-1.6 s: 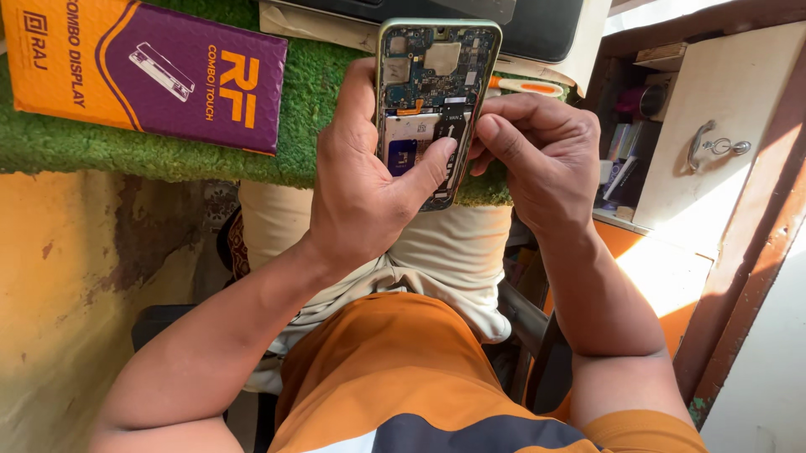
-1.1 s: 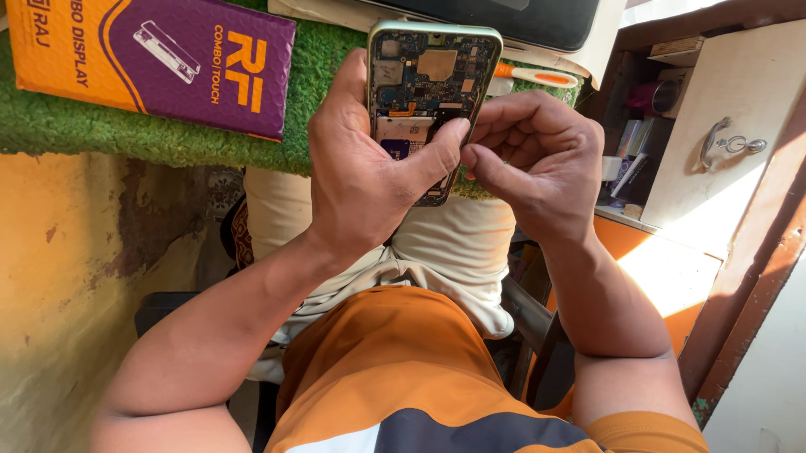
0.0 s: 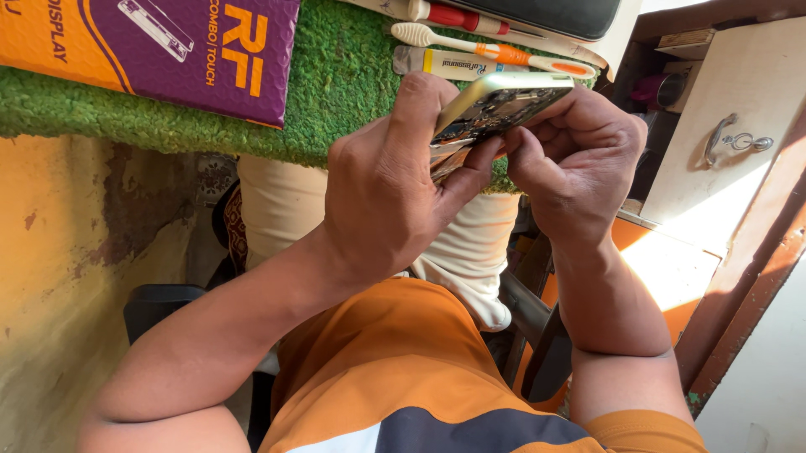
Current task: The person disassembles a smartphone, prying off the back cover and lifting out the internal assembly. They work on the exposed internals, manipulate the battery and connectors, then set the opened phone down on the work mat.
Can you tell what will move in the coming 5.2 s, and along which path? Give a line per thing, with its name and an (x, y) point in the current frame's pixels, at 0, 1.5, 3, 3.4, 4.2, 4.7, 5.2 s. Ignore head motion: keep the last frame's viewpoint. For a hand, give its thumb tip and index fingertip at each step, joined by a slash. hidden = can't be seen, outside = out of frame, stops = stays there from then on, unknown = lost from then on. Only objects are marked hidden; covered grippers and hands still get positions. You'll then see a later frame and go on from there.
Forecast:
smartphone with exposed internals: (479, 123) (484, 120) (444, 90) (443, 92) (436, 87) (416, 80) (416, 78)
left hand: (497, 147)/(451, 111) (487, 151)/(454, 102) (478, 124)/(423, 41) (482, 122)/(421, 44) (465, 113)/(416, 27) (460, 94)/(394, 30) (475, 104)/(403, 16)
right hand: (518, 130)/(515, 124) (521, 139)/(513, 103) (477, 162)/(487, 145) (475, 165)/(488, 144) (478, 137)/(484, 117) (452, 169)/(468, 139) (445, 178)/(463, 144)

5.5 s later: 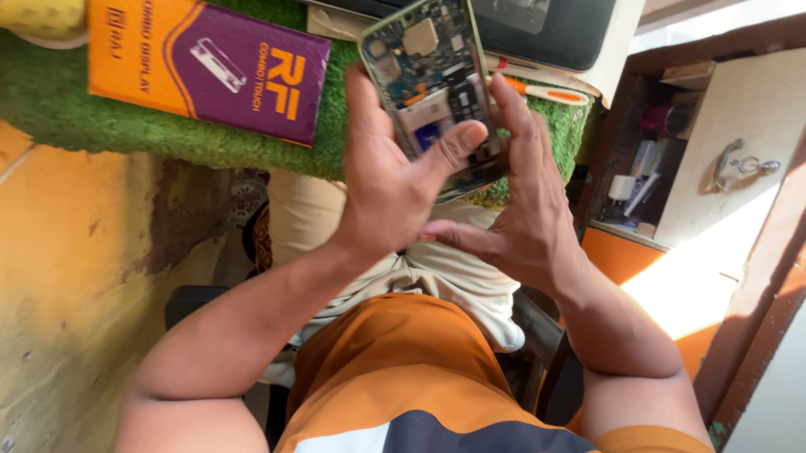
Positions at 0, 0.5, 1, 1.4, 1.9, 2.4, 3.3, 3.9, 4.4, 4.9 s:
smartphone with exposed internals: (437, 97) (504, 91) (527, 112) (565, 93) (647, 75) (586, 62) (606, 83) (562, 103) (607, 106) (592, 110)
purple and orange display pouch: (208, 68) (208, 68) (213, 68) (320, 123) (461, 235) (388, 184) (469, 251) (452, 249) (455, 250) (422, 247)
left hand: (477, 130)/(423, 60) (471, 167)/(467, 105) (302, 163)/(301, 27) (358, 190)/(376, 73) (443, 166)/(514, 117) (408, 148)/(453, 98) (497, 254)/(531, 210) (471, 255)/(533, 195) (474, 259)/(538, 210) (449, 253)/(505, 218)
right hand: (439, 219)/(515, 78) (488, 180)/(538, 54) (589, 145)/(485, 91) (636, 121)/(518, 59) (722, 105)/(576, 46) (565, 124)/(645, 15) (668, 92)/(576, 49) (566, 134)/(651, 19) (602, 154)/(760, 12) (582, 158)/(729, 15)

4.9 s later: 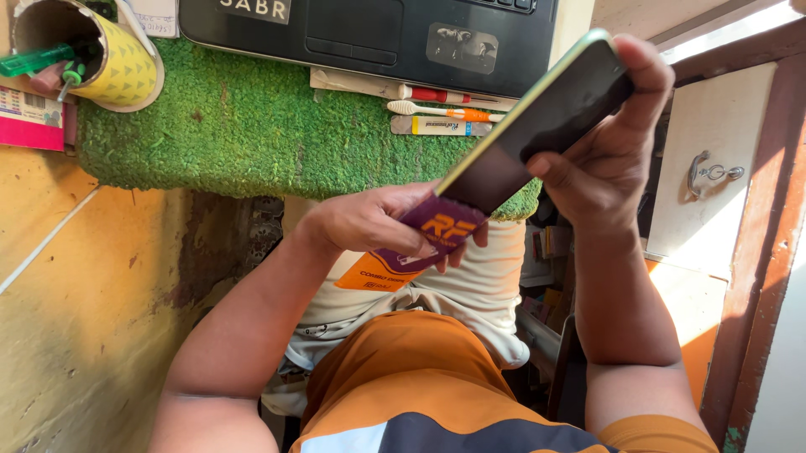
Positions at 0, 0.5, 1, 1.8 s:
smartphone with exposed internals: (531, 128) (574, 150) (504, 165) (442, 152)
purple and orange display pouch: (409, 249) (403, 229) (229, 129) (242, 130)
left hand: (431, 253)/(477, 222) (418, 252)/(469, 167) (383, 167)/(344, 34) (397, 119)/(401, 129)
right hand: (527, 165)/(620, 52) (559, 171)/(692, 64) (524, 205)/(540, 176) (459, 192)/(467, 194)

